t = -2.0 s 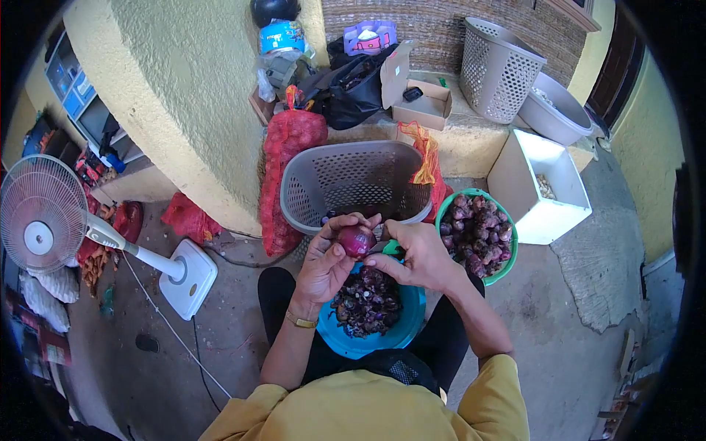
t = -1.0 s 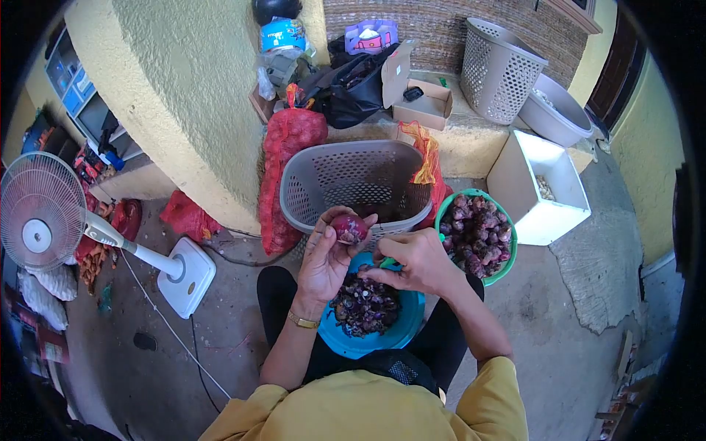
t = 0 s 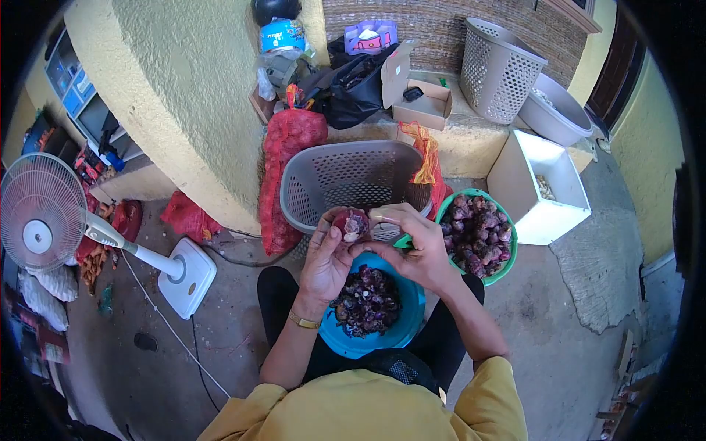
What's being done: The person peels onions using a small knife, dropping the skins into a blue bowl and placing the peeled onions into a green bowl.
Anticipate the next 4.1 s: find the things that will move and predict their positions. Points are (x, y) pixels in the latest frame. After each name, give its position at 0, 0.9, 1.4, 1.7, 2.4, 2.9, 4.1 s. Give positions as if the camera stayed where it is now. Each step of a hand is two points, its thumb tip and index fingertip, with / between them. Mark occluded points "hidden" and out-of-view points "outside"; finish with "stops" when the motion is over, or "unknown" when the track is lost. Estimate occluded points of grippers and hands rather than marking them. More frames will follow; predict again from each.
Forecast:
red onion: (351, 225) (340, 232) (334, 236) (331, 237) (326, 242) (329, 244) (337, 242)
small green-handled knife: (402, 241) (405, 228) (384, 263) (381, 260) (389, 242) (380, 246) (384, 255)
left hand: (327, 229)/(342, 210) (316, 224)/(342, 219) (308, 224)/(331, 214) (321, 240)/(331, 210) (334, 254)/(334, 225) (316, 230)/(335, 226) (340, 261)/(330, 220)
right hand: (378, 243)/(376, 212) (384, 231)/(385, 201) (370, 274)/(376, 253) (373, 266)/(376, 251) (379, 245)/(383, 218) (371, 251)/(376, 219) (385, 248)/(373, 249)

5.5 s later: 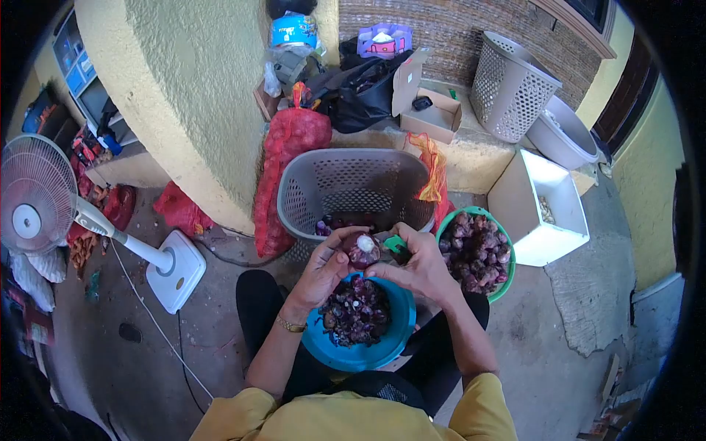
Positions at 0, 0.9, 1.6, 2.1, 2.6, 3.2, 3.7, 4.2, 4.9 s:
red onion: (362, 250) (359, 223) (357, 222) (356, 221) (358, 221) (360, 222) (360, 218) (359, 223) (343, 213)
small green-handled knife: (392, 244) (382, 222) (380, 223) (381, 224) (381, 225) (383, 225) (383, 233) (387, 228) (377, 260)
left hand: (341, 255)/(361, 226) (351, 234)/(358, 206) (353, 233)/(358, 207) (354, 233)/(357, 202) (358, 236)/(357, 204) (361, 236)/(362, 204) (360, 234)/(360, 202) (360, 240)/(360, 205) (341, 227)/(339, 197)
right hand: (368, 275)/(391, 251) (359, 245)/(389, 224) (358, 242)/(391, 225) (359, 240)/(389, 226) (361, 235)/(379, 230) (369, 227)/(379, 230) (366, 236)/(384, 230) (370, 230)/(388, 233) (369, 274)/(369, 261)

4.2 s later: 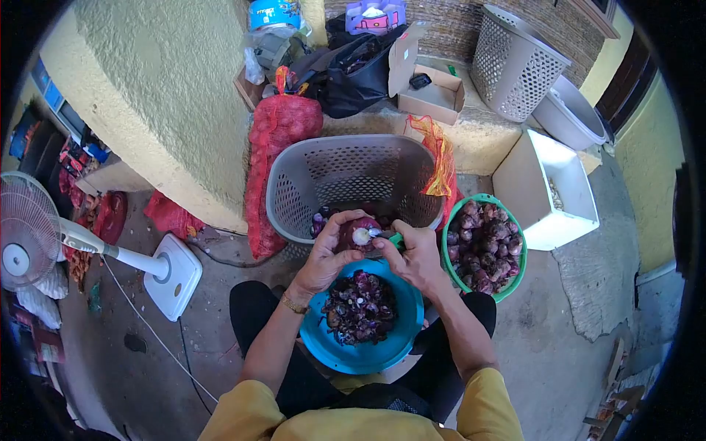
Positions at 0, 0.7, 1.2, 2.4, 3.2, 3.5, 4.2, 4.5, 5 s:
red onion: (360, 235) (339, 223) (348, 229) (356, 235) stops
small green-handled knife: (393, 238) (382, 274) (388, 240) stops
left hand: (362, 255)/(359, 212) (338, 243)/(333, 204) (353, 255)/(348, 209) (355, 252)/(357, 214) (359, 254)/(356, 217) (359, 255)/(356, 218) (357, 256)/(354, 221) (360, 255)/(352, 221) (363, 252)/(354, 219)
right hand: (373, 242)/(394, 243) (374, 292)/(372, 276) (369, 257)/(390, 242) (365, 254)/(397, 237) (369, 252)/(402, 234) (369, 252)/(401, 233) (369, 252)/(401, 234) (368, 250)/(399, 236) (370, 245)/(399, 241)

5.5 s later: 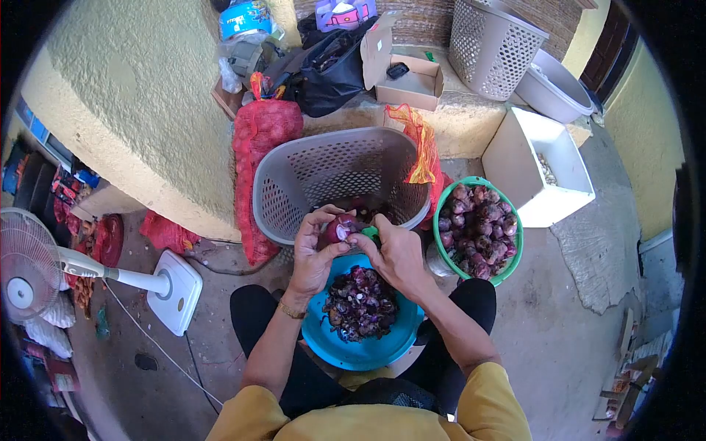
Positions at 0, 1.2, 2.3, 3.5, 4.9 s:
small green-handled knife: (368, 232) (376, 233) (376, 263) (377, 235) (374, 255)
left hand: (349, 248)/(334, 217) (354, 251)/(339, 222) (336, 243)/(323, 210) (338, 250)/(340, 214) (322, 231)/(331, 209)
right hand: (350, 238)/(379, 237) (360, 230)/(364, 247) (364, 276)/(364, 262) (361, 249)/(378, 233) (361, 268)/(373, 252)

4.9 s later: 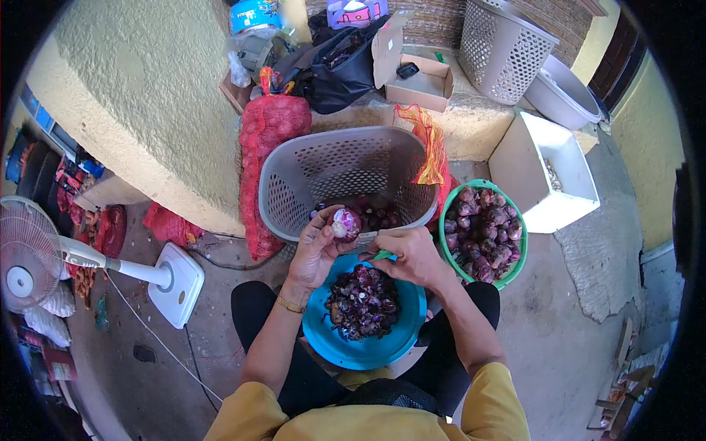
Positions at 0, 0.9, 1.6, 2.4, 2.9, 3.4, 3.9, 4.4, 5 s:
small green-handled knife: (381, 255) (384, 234) stops
left hand: (329, 229)/(339, 207) (349, 244)/(347, 215) (348, 245)/(351, 214) (348, 242)/(352, 212) (350, 242)/(352, 212) (359, 252)/(347, 219) (363, 251)/(349, 218) (361, 249)/(346, 220) (363, 249)/(357, 215)
right hand: (367, 268)/(379, 251) (362, 258)/(394, 236) (363, 256)/(395, 236) (360, 260)/(393, 241) (361, 256)/(393, 241) (364, 253)/(394, 237) (367, 248)/(393, 235) (364, 246)/(392, 237) (368, 240)/(392, 240)

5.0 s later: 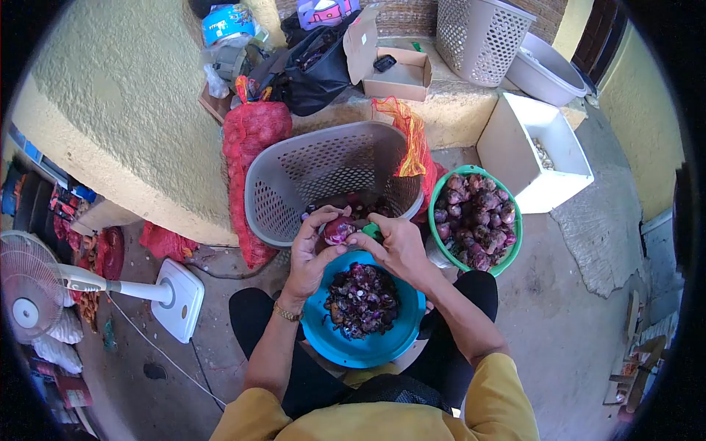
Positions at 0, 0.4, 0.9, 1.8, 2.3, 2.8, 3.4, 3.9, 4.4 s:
small green-handled knife: (368, 229) (366, 231) (370, 231) (370, 223) (350, 229) (347, 231) (350, 233) (354, 231) hidden
left hand: (346, 249)/(336, 215) (348, 249)/(333, 218) (350, 253)/(336, 221) (348, 249)/(332, 216) (341, 242)/(318, 212) stops
right hand: (350, 240)/(375, 237) (349, 239)/(366, 239) (351, 234)/(353, 238) (366, 222)/(360, 220) (352, 243)/(343, 206) (350, 244)/(339, 207) (349, 243)/(340, 220) (356, 231)/(339, 215) (367, 219)/(351, 201)

